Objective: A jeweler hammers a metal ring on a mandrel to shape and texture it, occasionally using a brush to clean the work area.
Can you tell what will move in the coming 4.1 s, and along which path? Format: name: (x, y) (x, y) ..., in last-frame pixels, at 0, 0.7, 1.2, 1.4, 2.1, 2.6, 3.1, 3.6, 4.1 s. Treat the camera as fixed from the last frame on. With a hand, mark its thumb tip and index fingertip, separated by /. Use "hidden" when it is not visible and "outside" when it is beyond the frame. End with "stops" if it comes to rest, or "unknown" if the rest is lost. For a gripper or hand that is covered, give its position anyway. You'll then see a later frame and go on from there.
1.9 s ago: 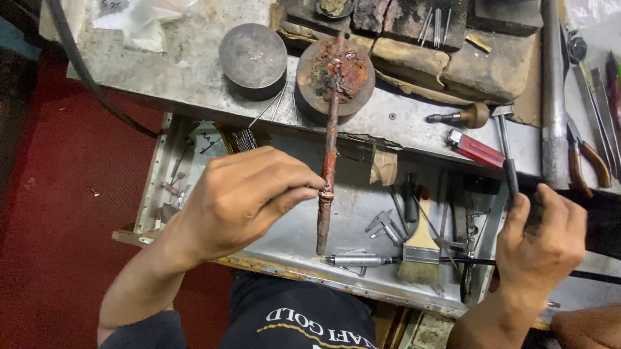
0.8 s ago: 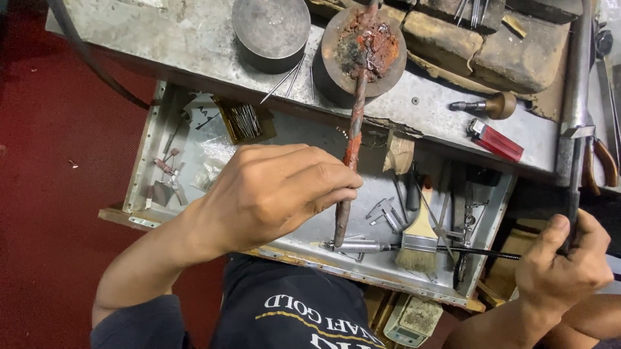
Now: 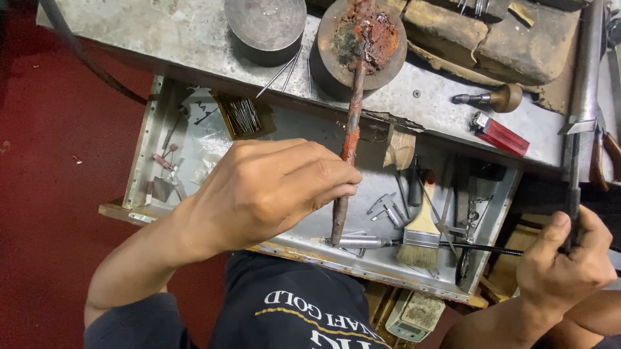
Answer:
small steel hammer with dark handle: (573, 184) (566, 186) (542, 190) (535, 194) (539, 188) (548, 195) (545, 196) (481, 232) (428, 228)
thin steel punch: hidden hidden hidden hidden (274, 152) (333, 164) (345, 165) (353, 170) (357, 169)
left hand: (358, 189)/(353, 180) (351, 182)/(356, 169) (319, 199)/(331, 191) (309, 210)/(319, 202) (301, 190)/(308, 163) (349, 180)/(353, 167) (354, 183)/(358, 165) (365, 181)/(360, 170) (362, 177)/(357, 168)
right hand: (567, 212)/(574, 207) (559, 216)/(567, 210) (536, 220)/(541, 213) (529, 223)/(538, 216) (532, 219)/(544, 209) (539, 229)/(554, 218) (536, 228)/(554, 217) (493, 267)/(508, 231) (459, 265)/(472, 233)

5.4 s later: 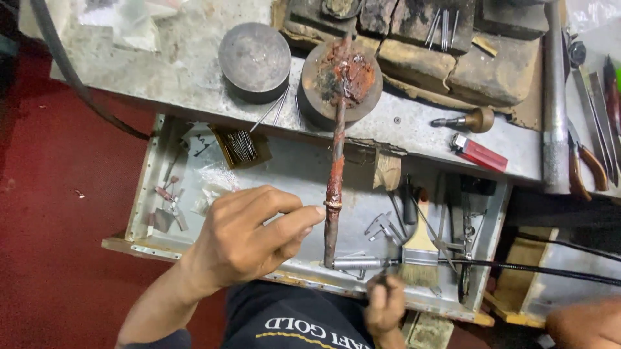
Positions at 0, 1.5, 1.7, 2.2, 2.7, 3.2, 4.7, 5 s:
small steel hammer with dark handle: (381, 284) (345, 275) (345, 275) (343, 272) (343, 272) (346, 277) (342, 270) (340, 268)
thin steel punch: (280, 107) (280, 107) (280, 107) (282, 106) (275, 143) hidden (246, 218) (260, 211)
left hand: (299, 224)/(318, 213) (264, 241)/(258, 236) (273, 209)/(268, 202) (279, 126)/(280, 114) (273, 166)/(264, 156) (314, 210)/(335, 202) (269, 209)/(283, 185) (238, 278)/(308, 284)
right hand: (381, 288)/(384, 279) (347, 283)/(347, 283) (347, 284)/(347, 281) stops

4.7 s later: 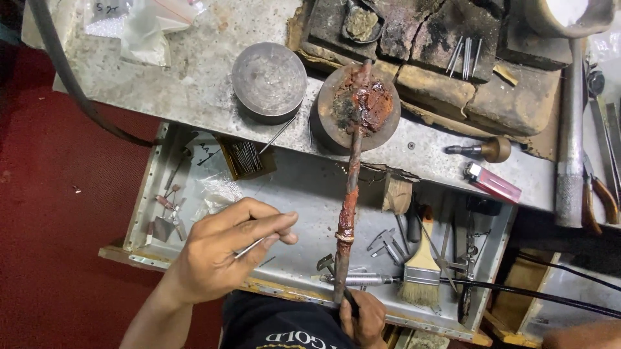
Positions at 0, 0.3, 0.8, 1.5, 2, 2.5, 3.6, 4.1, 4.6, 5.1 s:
small steel hammer with dark handle: (343, 288) (340, 284) (339, 284) (413, 278) (407, 277) (528, 228) (466, 239) (483, 297) (331, 304) (334, 301)
thin steel punch: (251, 247) (269, 239) (299, 226) (340, 207) (343, 210) (352, 198) hidden (353, 227) (314, 204) (325, 219)
left hand: (276, 240)/(291, 216) outside/(320, 341) (308, 255)/(330, 242) (331, 229)/(343, 212) (335, 231)/(342, 217) (342, 222)/(346, 216) (345, 242)/(332, 236) (347, 252)/(342, 237) (314, 225)/(310, 210) (317, 235)/(319, 218)
right hand: (345, 301)/(348, 297) (346, 302)/(347, 294) (345, 300)/(348, 295) (408, 296)/(409, 290) (407, 294)/(412, 287) (546, 266)/(544, 234) (526, 270)/(501, 239) (501, 321)/(489, 285) (362, 312)/(375, 281) (367, 310)/(378, 277)

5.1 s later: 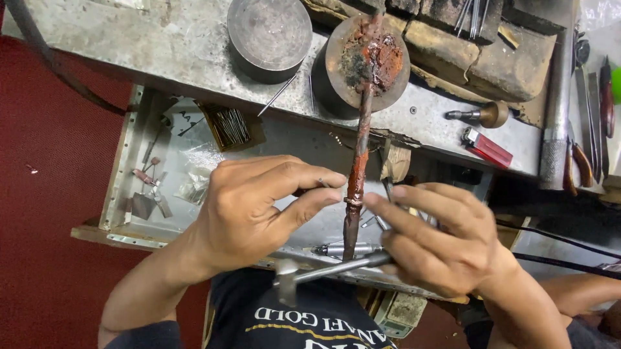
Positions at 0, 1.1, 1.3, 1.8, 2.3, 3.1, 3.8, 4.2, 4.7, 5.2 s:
small steel hammer with dark handle: (349, 266) (514, 243) (517, 245) (514, 243) (500, 174) (471, 229) (482, 265) (510, 259) (517, 239) (508, 235)
thin steel punch: (328, 188) (362, 196) (367, 200) (358, 172) (374, 190) (375, 215) (374, 222) (362, 202) (347, 190) (352, 181)
left hand: (340, 198)/(339, 180) (369, 211)/(364, 194) (370, 211)/(368, 195) (364, 188)/(357, 182) (373, 203)/(351, 201) (363, 197)/(347, 214) (334, 185)/(331, 234) (365, 207)/(357, 206) (354, 205)/(356, 188) (358, 198)/(354, 186)
right hand: (385, 272)/(393, 240) (521, 253)/(502, 243) (522, 259)/(501, 241) (519, 258)/(503, 241) (523, 199)/(509, 190) (502, 254)/(485, 220) (512, 290)/(504, 241) (531, 270)/(527, 243) (544, 257)/(536, 237) (527, 260)/(526, 239)

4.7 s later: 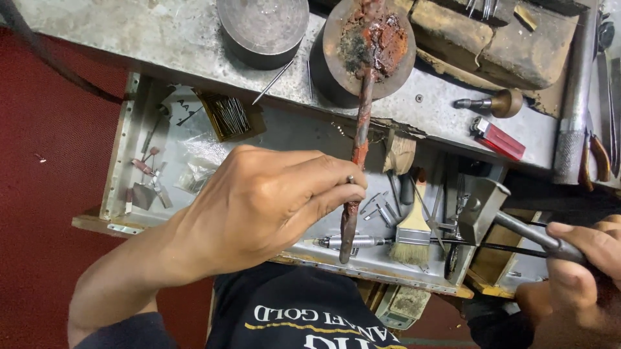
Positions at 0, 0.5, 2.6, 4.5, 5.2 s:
small steel hammer with dark handle: (534, 235) (524, 230) (547, 236) (556, 188) (565, 312)
thin steel punch: (350, 180) (355, 172) (344, 173) (370, 179) (377, 208)
left hand: (358, 197)/(360, 179) (362, 189)/(357, 177) (351, 187)/(356, 177) (375, 198)/(350, 196) (364, 188)/(352, 207)
right hand: (563, 254)/(554, 232) (544, 257)/(543, 234) (585, 264)/(554, 246) (574, 247)/(540, 219) (575, 271)/(609, 348)

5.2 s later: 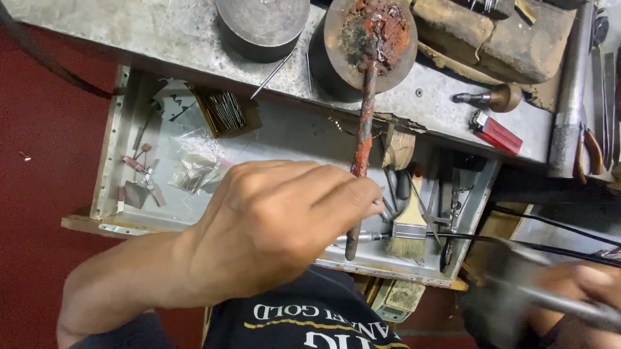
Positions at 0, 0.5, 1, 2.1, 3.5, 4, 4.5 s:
small steel hammer with dark handle: (553, 301) (521, 249) (523, 232) (521, 231) (510, 234) (512, 224) (487, 212)
thin steel punch: (376, 203) (348, 196) (358, 195) (362, 196) (362, 181) (358, 210) hidden
left hand: (364, 183)/(352, 202) (364, 208)/(356, 194) (370, 207)/(361, 190) (372, 203)/(358, 191) (369, 194)/(353, 184) (368, 214)/(359, 210) (336, 228)/(327, 214)
right hand: (563, 261)/(594, 334) (529, 269)/(509, 237) (535, 246)/(511, 246) (531, 254)/(515, 256) (522, 256)/(505, 241) (513, 243)/(502, 237) (491, 226)/(487, 211)

